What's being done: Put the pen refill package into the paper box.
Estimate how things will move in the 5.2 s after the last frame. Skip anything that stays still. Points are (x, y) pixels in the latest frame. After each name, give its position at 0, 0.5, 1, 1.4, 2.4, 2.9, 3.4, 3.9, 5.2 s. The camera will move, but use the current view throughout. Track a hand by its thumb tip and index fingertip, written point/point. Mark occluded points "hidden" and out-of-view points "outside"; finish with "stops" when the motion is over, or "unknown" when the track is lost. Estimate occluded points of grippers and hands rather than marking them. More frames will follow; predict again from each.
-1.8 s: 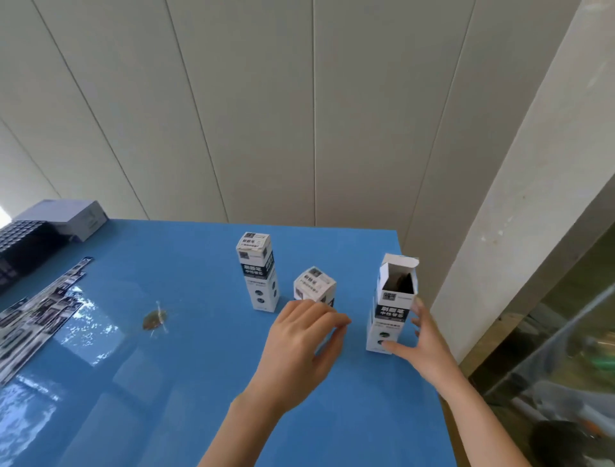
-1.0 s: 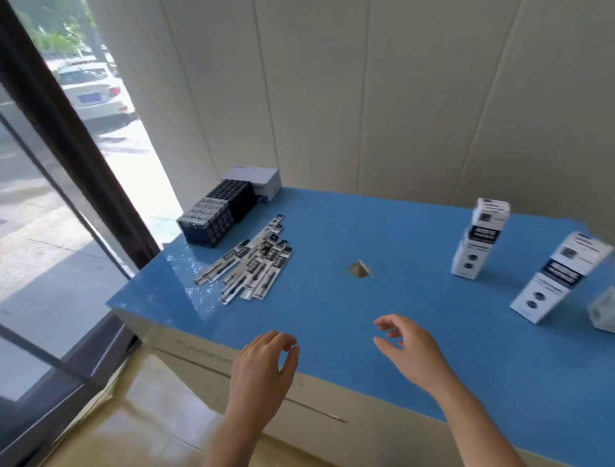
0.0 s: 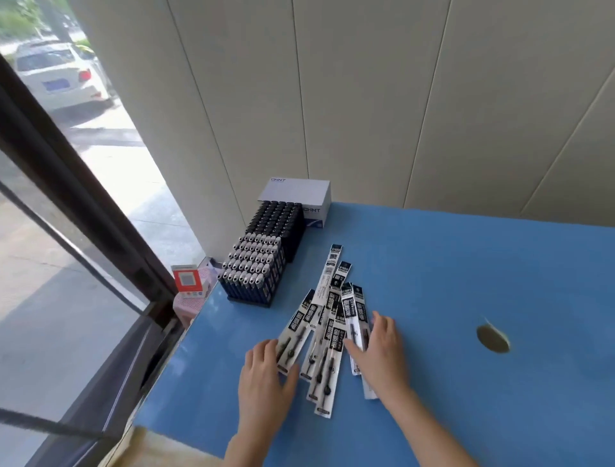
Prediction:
bunch of black-and-white pen refill packages: (357, 332) (363, 328) (364, 322) (391, 356) outside outside outside outside outside
bunch of black-and-white pen refill packages: (296, 332) (299, 331) (295, 312) (272, 338) outside outside outside outside outside
left hand: (298, 357)/(281, 337) (313, 332)/(295, 316) (295, 315)/(288, 326) (280, 333)/(291, 327) outside outside outside outside outside
right hand: (348, 335)/(372, 311) (371, 329)/(375, 337) (367, 334)/(374, 333) (375, 341)/(400, 334) outside outside outside outside outside

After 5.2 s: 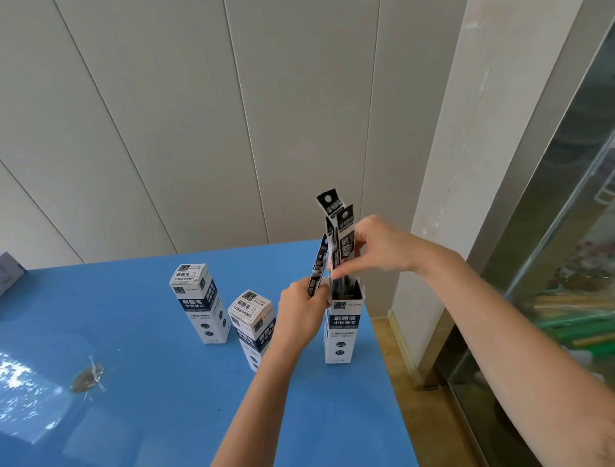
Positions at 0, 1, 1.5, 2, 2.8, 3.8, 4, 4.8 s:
bunch of black-and-white pen refill packages: (340, 248) (342, 273) (342, 282) hidden hidden hidden hidden hidden
bunch of black-and-white pen refill packages: (317, 270) (313, 267) (311, 267) (310, 268) (306, 264) (293, 237) (301, 237) (309, 251)
left hand: (322, 284)/(320, 303) (318, 285)/(322, 302) (315, 285)/(322, 301) (314, 285)/(321, 302) (313, 282)/(303, 290) (317, 245)/(320, 255) (324, 247)/(323, 247) (327, 261)/(328, 260)
right hand: (329, 272)/(326, 262) (334, 290)/(334, 278) (336, 287)/(330, 281) (331, 289)/(326, 287) (327, 339)/(330, 299) (332, 332)/(336, 305) stops

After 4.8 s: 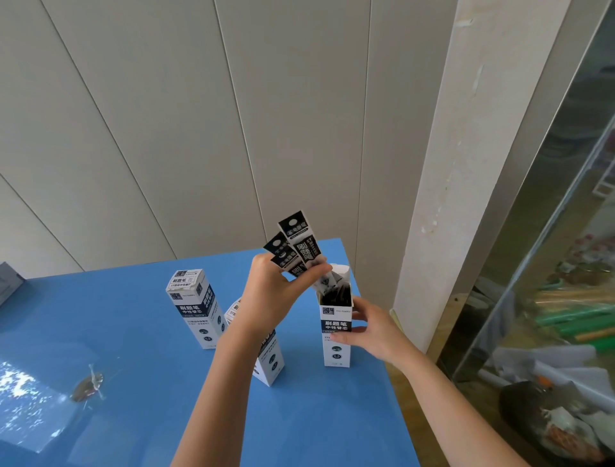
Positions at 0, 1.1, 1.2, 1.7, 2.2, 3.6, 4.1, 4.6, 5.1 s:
bunch of black-and-white pen refill packages: (304, 254) (335, 276) (335, 275) (338, 278) (338, 289) hidden hidden hidden hidden
left hand: (322, 264)/(323, 263) (345, 280)/(334, 279) (343, 272)/(338, 264) (338, 273)/(337, 274) (324, 282)/(327, 289) (273, 386)/(275, 376) outside outside outside
right hand: (329, 333)/(332, 305) (329, 333)/(332, 306) (329, 333)/(331, 307) (328, 334)/(331, 307) (331, 337)/(333, 309) (335, 379)/(334, 364) outside/(164, 455) outside outside

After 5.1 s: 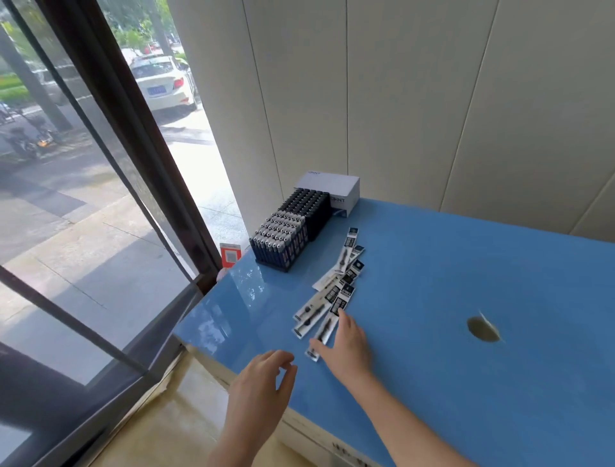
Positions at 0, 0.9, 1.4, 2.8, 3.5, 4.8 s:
bunch of black-and-white pen refill packages: (322, 303) (354, 310) (367, 318) (380, 291) (364, 274) outside
bunch of black-and-white pen refill packages: (342, 259) (342, 259) (341, 257) (332, 271) (321, 265) outside
left hand: (296, 359)/(299, 355) (309, 280)/(312, 280) (342, 251)/(336, 248) (316, 284)/(315, 277) (300, 269)/(307, 268) outside
right hand: (313, 333)/(341, 306) (346, 305)/(353, 303) (354, 307)/(357, 314) (374, 275)/(371, 281) (363, 284)/(369, 283) outside

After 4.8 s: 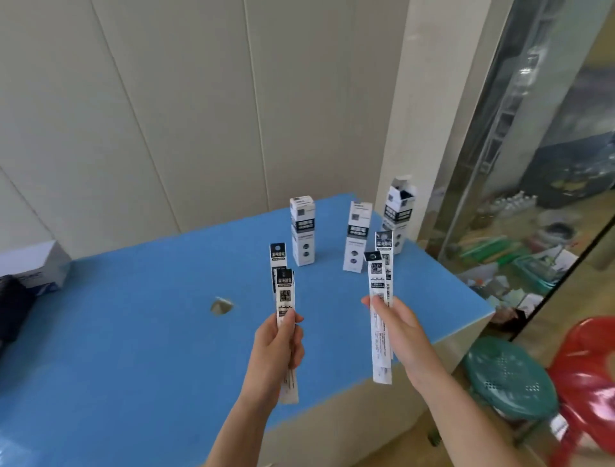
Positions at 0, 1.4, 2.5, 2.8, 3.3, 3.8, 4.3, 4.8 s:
bunch of black-and-white pen refill packages: (381, 308) (426, 148) (405, 152) (403, 158) (411, 152) (400, 161) (403, 170) (402, 177)
bunch of black-and-white pen refill packages: (284, 318) (396, 160) (388, 165) (387, 167) (386, 161) (384, 167) (386, 160) (389, 159)
left hand: (291, 310)/(301, 324) (393, 177)/(386, 184) (386, 180)/(386, 185) (385, 180)/(385, 184) (384, 180)/(383, 187) (384, 181)/(385, 185) (386, 180)/(387, 186) (385, 179)/(392, 182)
right hand: (373, 295)/(358, 299) (419, 160)/(412, 156) (407, 162)/(398, 159) (403, 169)/(395, 163) (408, 167)/(411, 157) (401, 177)/(398, 170) (397, 182)/(408, 174) (398, 180)/(401, 179)

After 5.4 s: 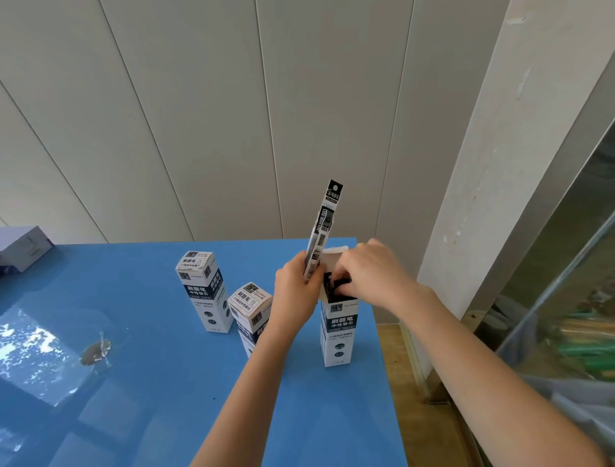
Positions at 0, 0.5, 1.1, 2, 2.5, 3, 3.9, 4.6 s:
bunch of black-and-white pen refill packages: (321, 234) (320, 234) (307, 208) (299, 228) (291, 241) (305, 258) (332, 267) (326, 278)
left hand: (319, 263)/(313, 276) (317, 265)/(315, 275) (304, 242)/(308, 249) (336, 249)/(344, 249) (327, 260)/(328, 252) (334, 276)/(338, 267) (344, 279)/(333, 281) (330, 276)/(324, 280)
right hand: (334, 277)/(328, 280) (331, 285)/(320, 280) (352, 278)/(357, 276) (353, 280)/(356, 280) (351, 279)/(358, 273) (353, 278)/(358, 273) (346, 278)/(355, 275) (344, 279)/(352, 280)

